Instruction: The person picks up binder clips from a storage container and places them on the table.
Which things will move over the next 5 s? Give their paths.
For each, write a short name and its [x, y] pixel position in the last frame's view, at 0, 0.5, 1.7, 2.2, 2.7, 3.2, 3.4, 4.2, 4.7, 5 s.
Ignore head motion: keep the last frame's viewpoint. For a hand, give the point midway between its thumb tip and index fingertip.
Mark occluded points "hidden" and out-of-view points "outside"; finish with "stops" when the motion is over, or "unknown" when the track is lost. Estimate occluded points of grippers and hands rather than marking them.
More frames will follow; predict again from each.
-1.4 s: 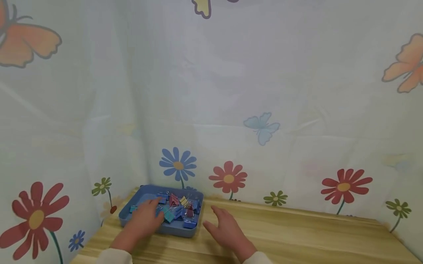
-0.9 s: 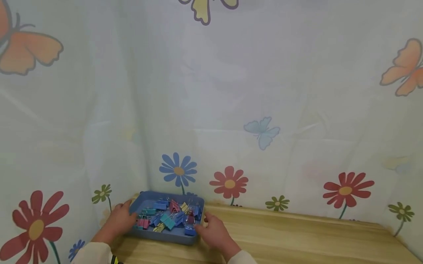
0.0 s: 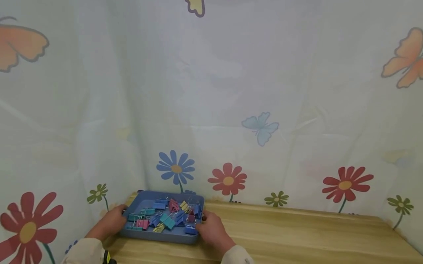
blue plastic tray: [163, 216] [171, 223] [220, 242] [242, 245] [248, 245] stops
teal binder clip: [168, 221] [177, 229] [225, 249] [249, 251] [253, 252] stops
pink binder clip: [190, 218] [201, 225] [252, 242] [274, 246] [279, 247] stops
blue binder clip: [190, 230] [201, 238] [256, 260] [280, 263] outside stops
blue binder clip: [178, 218] [189, 225] [237, 245] [260, 247] [265, 248] stops
left hand: [133, 209] [140, 218] [181, 238] [202, 238] [207, 239] stops
right hand: [203, 215] [213, 221] [266, 244] [287, 247] [292, 250] [292, 247] [291, 248] [293, 237] [280, 234] [273, 233]

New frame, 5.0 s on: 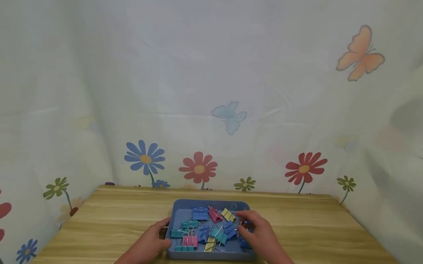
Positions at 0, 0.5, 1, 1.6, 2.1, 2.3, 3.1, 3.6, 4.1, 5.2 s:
teal binder clip: [219, 235] [219, 235] [219, 235] [221, 235] [227, 225] [232, 216] [260, 209] [257, 221] stops
right hand: [238, 217] [226, 218] [225, 222] [228, 224] [234, 213] [242, 206] [269, 200] [266, 210] [266, 210] [266, 203]

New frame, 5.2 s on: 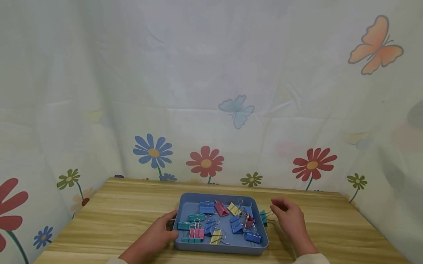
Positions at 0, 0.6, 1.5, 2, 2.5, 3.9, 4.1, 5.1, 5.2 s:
pink binder clip: [249, 221] [249, 221] [249, 221] [249, 221] [249, 219] [252, 215] [253, 214] [271, 216] [270, 217]
right hand: [273, 199] [268, 198] [255, 205] [251, 210] [249, 214] [254, 211] [257, 210] [274, 210] [273, 212]

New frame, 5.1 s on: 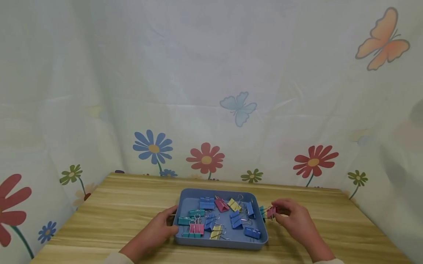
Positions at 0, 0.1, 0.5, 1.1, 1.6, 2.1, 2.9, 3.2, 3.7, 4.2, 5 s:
pink binder clip: [270, 213] [269, 213] [267, 218] [266, 222] stops
right hand: [274, 207] [273, 209] [269, 214] [265, 219] [266, 219] [266, 218] [265, 212] [260, 214] [252, 219] [249, 226] [251, 232]

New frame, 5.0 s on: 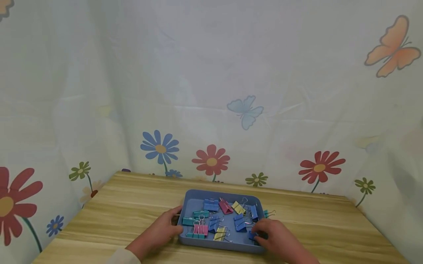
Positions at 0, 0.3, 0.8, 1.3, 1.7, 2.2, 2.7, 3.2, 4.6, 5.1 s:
blue binder clip: [252, 235] [253, 235] [254, 235] [258, 225] [264, 217] [276, 209] [281, 211] [284, 215] [278, 225] [279, 225]
right hand: [255, 235] [256, 235] [257, 231] [262, 221] [269, 213] [282, 206] [286, 207] [289, 211] [281, 222] [281, 223]

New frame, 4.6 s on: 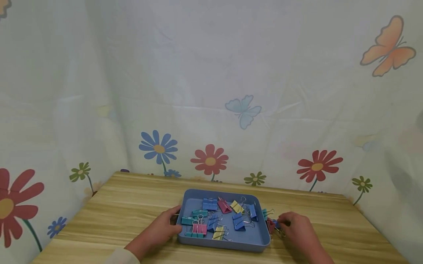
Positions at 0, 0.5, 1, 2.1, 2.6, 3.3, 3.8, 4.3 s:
right hand: [280, 221] [280, 221] [279, 221] [262, 206] [253, 209] [248, 210] [249, 212] [251, 207]

